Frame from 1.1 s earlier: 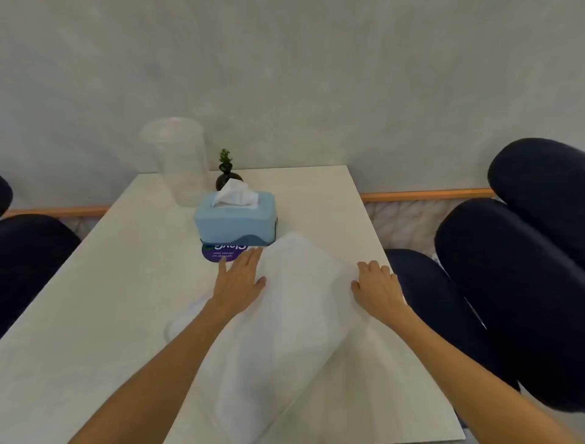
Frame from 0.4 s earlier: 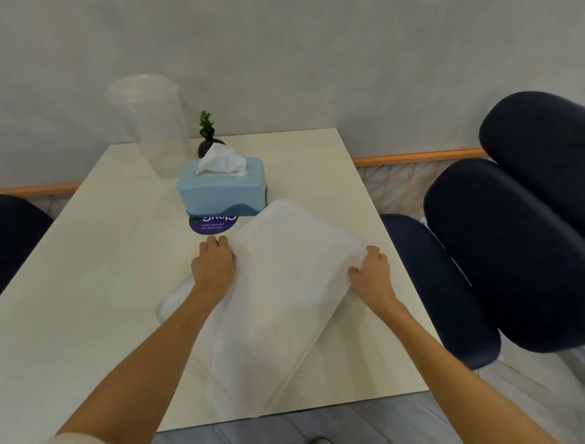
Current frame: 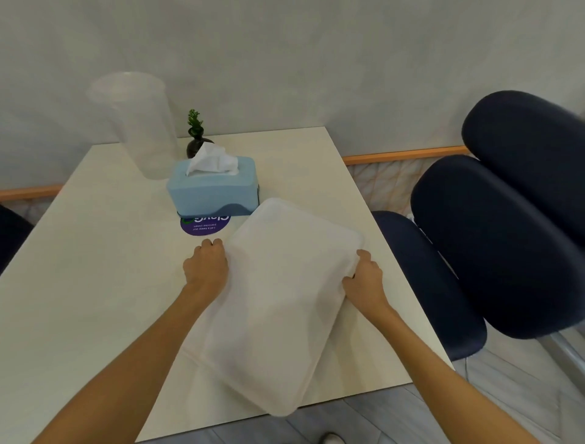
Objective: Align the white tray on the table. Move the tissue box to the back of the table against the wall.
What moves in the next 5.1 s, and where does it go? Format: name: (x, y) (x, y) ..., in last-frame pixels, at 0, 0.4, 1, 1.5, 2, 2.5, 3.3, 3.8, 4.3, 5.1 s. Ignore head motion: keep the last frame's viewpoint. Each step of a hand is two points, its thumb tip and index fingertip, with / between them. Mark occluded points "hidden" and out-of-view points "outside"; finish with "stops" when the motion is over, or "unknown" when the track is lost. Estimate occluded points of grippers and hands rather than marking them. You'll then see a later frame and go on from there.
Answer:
white plastic tray: (271, 291) (316, 282) (318, 271) (319, 274) (344, 275) stops
light blue tissue box: (214, 187) (214, 187) (214, 187) (214, 187) (214, 187) (215, 185) (230, 166) (290, 143) (299, 142) (294, 128)
left hand: (219, 256)/(214, 247) (245, 274)/(244, 274) (260, 271)/(252, 267) (257, 270)/(246, 267) (167, 213)/(171, 214) (163, 174)/(177, 194) (192, 161)/(201, 171) (262, 134)/(262, 148) (283, 132)/(277, 134) (286, 130)/(272, 125)
right hand: (349, 279)/(360, 252) (382, 239)/(382, 241) (381, 230)/(378, 236) (361, 208)/(358, 200) (261, 176)/(266, 176) (237, 159)/(243, 178) (261, 150)/(263, 154) (314, 131)/(315, 132) (321, 133)/(325, 128) (315, 120)/(318, 109)

